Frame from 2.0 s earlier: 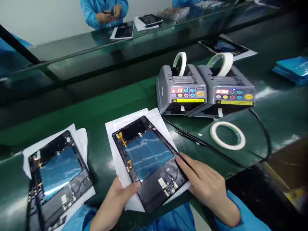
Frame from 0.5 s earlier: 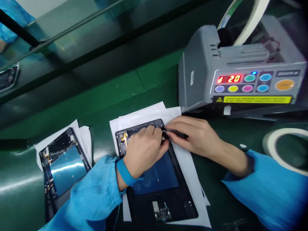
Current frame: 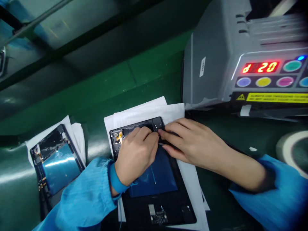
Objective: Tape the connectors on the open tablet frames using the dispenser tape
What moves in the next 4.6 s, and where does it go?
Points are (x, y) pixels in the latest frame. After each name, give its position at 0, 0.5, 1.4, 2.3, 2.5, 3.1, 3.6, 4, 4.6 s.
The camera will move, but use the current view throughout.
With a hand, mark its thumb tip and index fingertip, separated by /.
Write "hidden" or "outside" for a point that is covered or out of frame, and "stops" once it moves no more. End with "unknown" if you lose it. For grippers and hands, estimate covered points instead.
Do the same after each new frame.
small white tape piece: (161, 144) (159, 148) (159, 152) (166, 146) (166, 145) (161, 147) (160, 149) (156, 133) (157, 132)
right hand: (164, 143)/(160, 132) (164, 148)/(160, 136) (165, 150)/(158, 139) (169, 147)/(162, 134) (167, 145)/(162, 135) (166, 147)/(161, 136) (165, 149)/(161, 137) (163, 134)/(161, 131) (163, 134)/(162, 131)

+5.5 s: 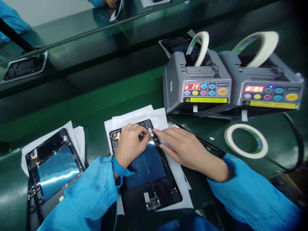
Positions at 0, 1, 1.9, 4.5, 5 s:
white tape strip: (244, 116) hidden (115, 135) (39, 147) (39, 147)
left hand: (148, 133)/(147, 135) (128, 156)/(126, 143) (124, 158)/(121, 142) (150, 207)/(138, 207) (151, 134)/(151, 138)
right hand: (163, 145)/(156, 131) (231, 144)/(228, 140) (122, 135)/(120, 133) (166, 137)/(161, 134) (162, 135)/(157, 131)

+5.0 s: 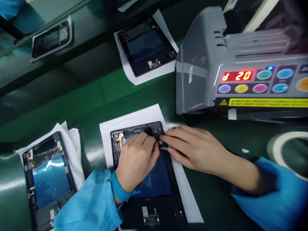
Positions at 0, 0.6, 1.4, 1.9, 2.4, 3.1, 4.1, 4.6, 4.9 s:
small white tape piece: (163, 148) (161, 151) (156, 135) (156, 136) (156, 137) (156, 137) (157, 138) (157, 138) hidden
white tape strip: hidden hidden hidden hidden hidden hidden outside (223, 180) (130, 135)
left hand: (155, 143)/(154, 146) (153, 140)/(154, 142) (152, 140)/(152, 145) (153, 140)/(153, 145) (153, 141)/(153, 146) (153, 141)/(153, 146) (150, 136)/(150, 141) (114, 195)/(118, 177) (118, 165)/(118, 146)
right hand: (169, 147)/(162, 140) (165, 151)/(160, 140) (162, 138)/(160, 134) (162, 138)/(161, 135) (163, 138)/(161, 137) (162, 138)/(161, 136) outside (235, 183)/(222, 179) (116, 141)/(116, 138)

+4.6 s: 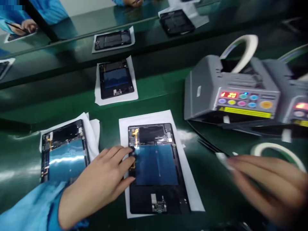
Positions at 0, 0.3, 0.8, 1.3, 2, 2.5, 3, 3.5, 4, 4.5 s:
open tablet frame on white sheet: (156, 169) (156, 169) (156, 169) (156, 169) (156, 169) (156, 174) (73, 176) (75, 183) (68, 178) (67, 164)
open tablet frame on white sheet: (116, 78) (116, 78) (116, 78) (116, 78) (116, 78) (116, 78) (116, 78) (92, 97) (110, 119) (151, 169)
white tape strip: (223, 159) (141, 133) (141, 134) (139, 134) (52, 141) stops
left hand: (131, 175)/(134, 161) (132, 154)/(133, 138) (133, 153)/(135, 138) (133, 152)/(133, 139) (111, 168)/(117, 150) (144, 167)/(142, 173) (46, 180)/(34, 164) (48, 176)/(37, 164) (37, 173)/(33, 160) unknown
right hand: (231, 165)/(222, 159) (136, 131)/(135, 129) (139, 133)/(137, 131) (138, 135)/(136, 131) (160, 157)/(154, 148) (174, 155)/(168, 146) (158, 155)/(149, 146) (86, 115)/(88, 114) unknown

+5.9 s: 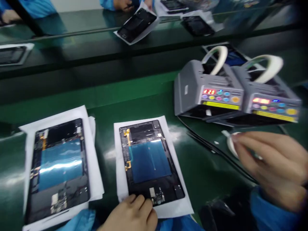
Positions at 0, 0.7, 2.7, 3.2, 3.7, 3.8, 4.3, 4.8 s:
white tape strip: (226, 134) (126, 129) stops
small white tape piece: hidden hidden (203, 124) (172, 129) (164, 138) (163, 139) (162, 142) (162, 146)
left hand: (148, 215)/(146, 217) (129, 158)/(127, 138) (136, 151)/(129, 132) (160, 143)/(156, 137) (162, 145)/(160, 135) (161, 145)/(159, 134) (156, 142)/(156, 133) (157, 143)/(155, 134)
right hand: (225, 140)/(222, 139) (131, 131)/(129, 130) (203, 132)/(202, 126) (177, 134)/(174, 132) (167, 136)/(159, 129) (166, 137)/(159, 129) (164, 141)/(159, 132) (165, 142)/(160, 132)

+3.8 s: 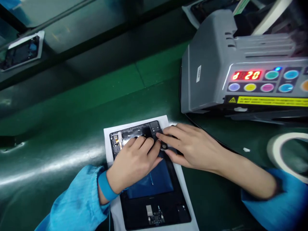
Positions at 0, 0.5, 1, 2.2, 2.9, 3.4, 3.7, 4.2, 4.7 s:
small white tape piece: (163, 150) (162, 153) (162, 159) (158, 135) (156, 137) (154, 140) (157, 139) (164, 136) (161, 136)
left hand: (160, 158)/(158, 143) (154, 154)/(153, 142) (155, 156)/(154, 142) (153, 151)/(155, 140) (152, 155)/(153, 143) (151, 156)/(152, 147) (152, 156)/(153, 144) (158, 134)/(158, 135) (158, 133)/(156, 135)
right hand: (167, 147)/(158, 136) (165, 152)/(159, 139) (165, 155)/(159, 140) (161, 135)/(159, 131) (161, 139)/(158, 137) (157, 146)/(158, 143) (162, 150)/(157, 138) (176, 146)/(175, 145) (176, 147)/(176, 147)

